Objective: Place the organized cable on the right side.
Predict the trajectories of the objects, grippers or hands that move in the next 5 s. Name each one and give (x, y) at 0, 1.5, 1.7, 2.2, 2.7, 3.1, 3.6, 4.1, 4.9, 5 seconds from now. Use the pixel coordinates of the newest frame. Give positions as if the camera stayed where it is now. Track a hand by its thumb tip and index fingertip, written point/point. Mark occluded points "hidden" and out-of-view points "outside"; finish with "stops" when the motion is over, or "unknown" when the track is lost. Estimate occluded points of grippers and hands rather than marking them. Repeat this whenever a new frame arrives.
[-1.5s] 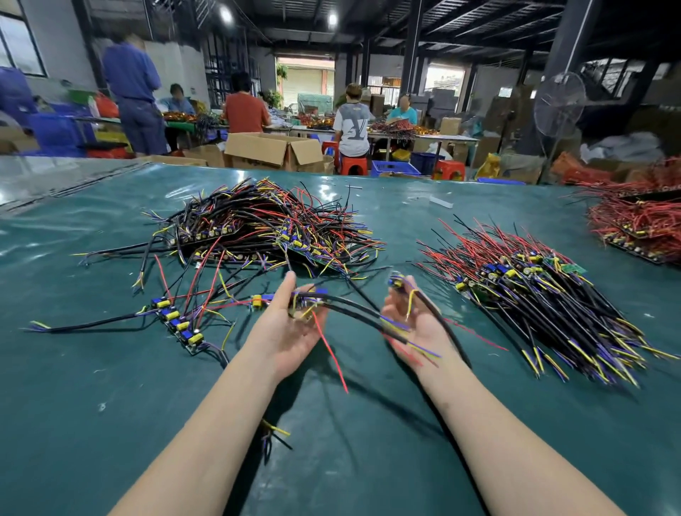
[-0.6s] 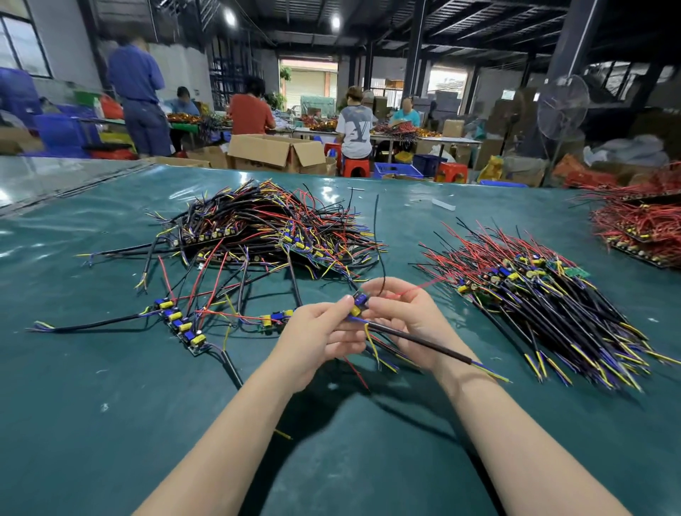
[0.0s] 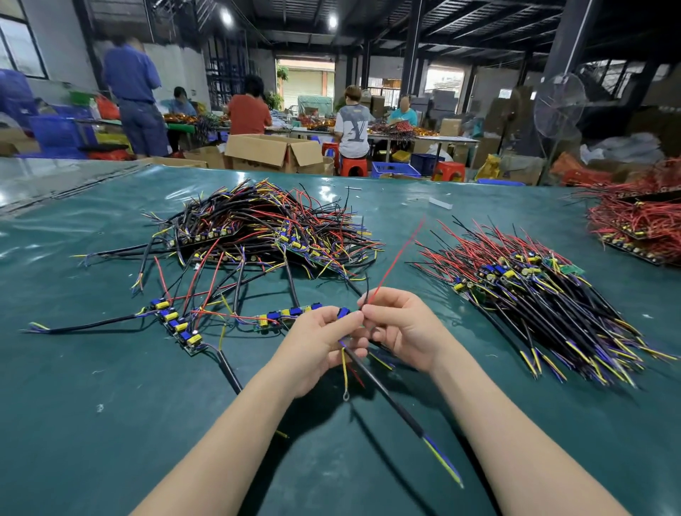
single small circuit board with black cable and red wire: (346, 319) (345, 336) (341, 337) (339, 340) (338, 333) (341, 333) (338, 341) (342, 347) (335, 340) (336, 335)
left hand: (364, 317)/(364, 324) (358, 326)/(351, 336) (347, 330)/(346, 335) (342, 319)/(345, 325) (333, 309)/(340, 317) (338, 311)/(344, 317) (356, 325)/(358, 324) (359, 335)/(355, 334) (352, 324)/(349, 327) (348, 315)/(350, 317)
right hand: (357, 312)/(360, 306) (351, 310)/(356, 311) (355, 299)/(362, 299) (357, 313)/(356, 308) (359, 306)/(360, 302) (360, 304)/(363, 302) (357, 304)/(360, 302) (372, 288)/(374, 289) (349, 304)/(349, 314) (348, 307)/(349, 315)

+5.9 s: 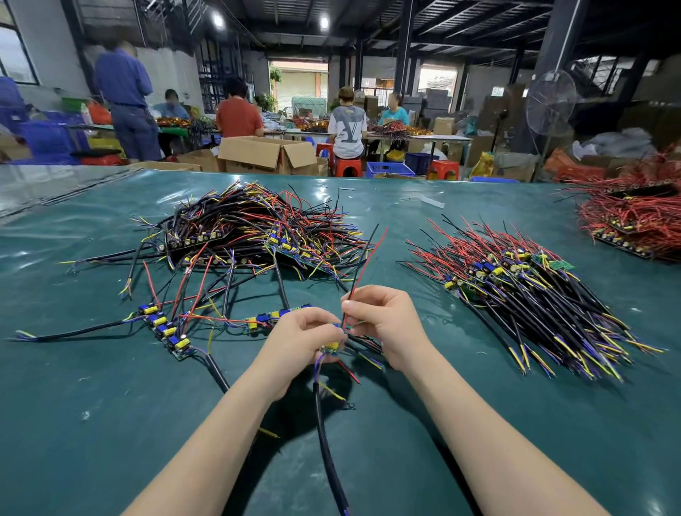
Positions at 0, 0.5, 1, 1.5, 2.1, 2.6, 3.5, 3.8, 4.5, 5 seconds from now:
single small circuit board with black cable and red wire: (332, 344) (331, 338) (332, 343) (339, 348) (342, 353) (329, 343) (331, 341) (339, 352) (298, 312) (292, 306)
left hand: (340, 334)/(343, 330) (342, 317)/(348, 334) (346, 325)/(352, 346) (354, 333)/(352, 358) (357, 337)/(357, 362) (331, 326)/(342, 322) (339, 311)/(350, 331) (349, 333)/(357, 350) (300, 281)/(309, 288) (280, 272)/(294, 285)
right hand: (340, 307)/(343, 304) (335, 306)/(338, 304) (354, 290)/(355, 288) (391, 272)/(394, 275) (398, 264)/(398, 261) (351, 288)/(349, 300) (337, 307)/(333, 307) (364, 290)/(363, 288) (324, 310)/(334, 330) (298, 331)/(326, 347)

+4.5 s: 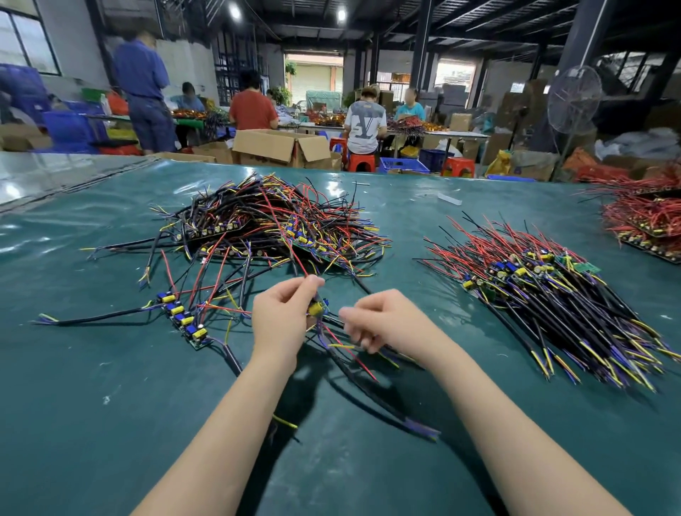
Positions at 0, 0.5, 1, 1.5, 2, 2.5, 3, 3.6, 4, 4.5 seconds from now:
single small circuit board with black cable and red wire: (315, 306) (310, 300) (319, 281) (333, 267) (351, 280) (356, 279) (369, 285) (368, 285) (368, 288) (374, 278)
left hand: (318, 275)/(328, 282) (298, 266)/(312, 278) (322, 282)/(319, 259) (340, 293)/(342, 299) (342, 296)/(357, 306) (345, 293)/(356, 310) (358, 312)/(370, 333) (348, 295)/(349, 318) (355, 313)/(361, 330) (358, 307)/(365, 323)
right hand: (342, 306)/(351, 326) (315, 325)/(344, 343) (333, 317)/(333, 320) (337, 302)/(337, 309) (337, 318)/(338, 322) (347, 283)/(353, 296) (355, 275)/(371, 295) (349, 283)/(363, 299) (352, 296)/(369, 309) (358, 289)/(366, 297)

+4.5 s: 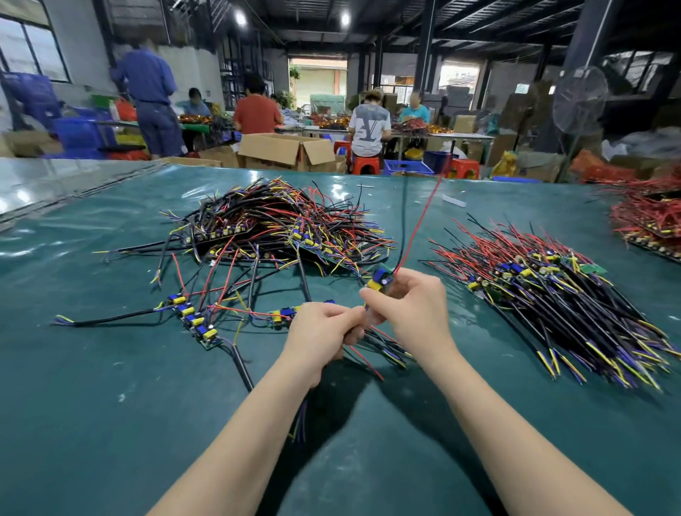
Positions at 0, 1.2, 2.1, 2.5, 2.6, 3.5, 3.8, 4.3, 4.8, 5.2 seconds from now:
single small circuit board with black cable and red wire: (380, 279) (467, 285) (466, 285) (464, 286) (464, 285) (448, 277) (447, 278) (391, 283) (377, 284) (381, 278)
left hand: (364, 308)/(372, 323) (378, 332)/(390, 355) (373, 324)/(369, 360) (380, 341)/(367, 373) (370, 330)/(358, 365) (362, 328)/(321, 350) (327, 331)/(305, 359) (371, 311)/(380, 327) (368, 309)/(382, 319) (372, 293)/(393, 306)
right hand: (364, 290)/(372, 298) (442, 280)/(453, 283) (441, 279)/(444, 283) (436, 281)/(439, 284) (435, 281)/(439, 283) (427, 272)/(431, 275) (423, 275)/(430, 278) (368, 291)/(381, 294) (357, 294)/(367, 298) (380, 262)/(374, 289)

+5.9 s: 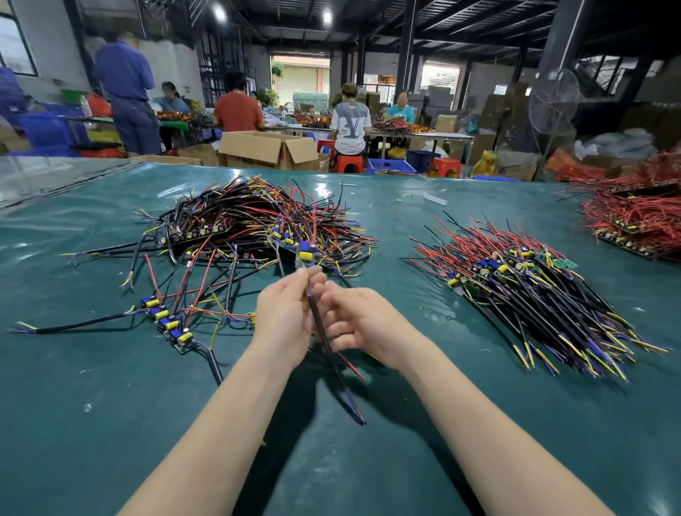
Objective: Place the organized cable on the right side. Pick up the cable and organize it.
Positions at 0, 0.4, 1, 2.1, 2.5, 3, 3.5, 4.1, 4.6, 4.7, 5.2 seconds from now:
single small circuit board with black cable and red wire: (305, 252) (269, 245) (202, 256) (371, 275) (213, 249) (202, 270) (211, 260) (250, 256) (229, 260) stops
left hand: (308, 267)/(324, 270) (284, 263)/(292, 260) (219, 254)/(226, 253) (365, 295)/(374, 315) (242, 255)/(246, 247) (230, 272)/(234, 266) (233, 262)/(236, 267) (274, 256)/(279, 262) (255, 257)/(258, 261) stops
right hand: (322, 275)/(315, 302) (314, 301)/(317, 324) (286, 347)/(302, 369) (449, 266)/(439, 269) (316, 316)/(314, 337) (330, 303)/(347, 327) (332, 320)/(374, 342) (314, 287)/(314, 298) (329, 305)/(347, 330) (335, 302)/(370, 328) (397, 261)/(406, 293)

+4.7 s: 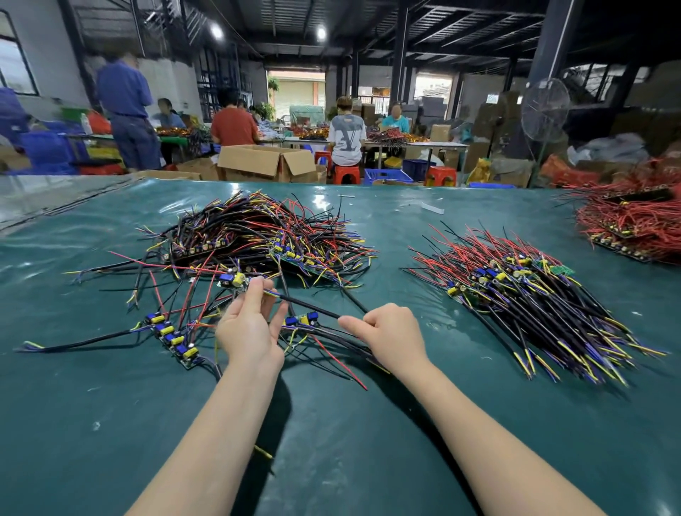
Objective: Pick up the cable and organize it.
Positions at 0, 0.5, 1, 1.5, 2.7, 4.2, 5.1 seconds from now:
single small circuit board with black cable and red wire: (233, 279) (234, 280) (304, 277) (243, 275) (265, 277) (496, 261) (496, 261)
strip of blue and yellow circuit boards with cables: (288, 321) (288, 321) (288, 321) (288, 321) (288, 321) (294, 318) (305, 295)
left hand: (258, 274)/(262, 278) (254, 271)/(258, 278) (315, 288)/(328, 300) (268, 274)/(272, 279) (287, 276)/(292, 282) (291, 287)/(302, 301) (307, 299)/(313, 287)
right hand: (337, 314)/(372, 340) (396, 273)/(406, 304) (292, 275)/(299, 266) (345, 329)/(338, 344) (333, 270)/(334, 267) (341, 317)/(345, 318) (337, 303)/(337, 313)

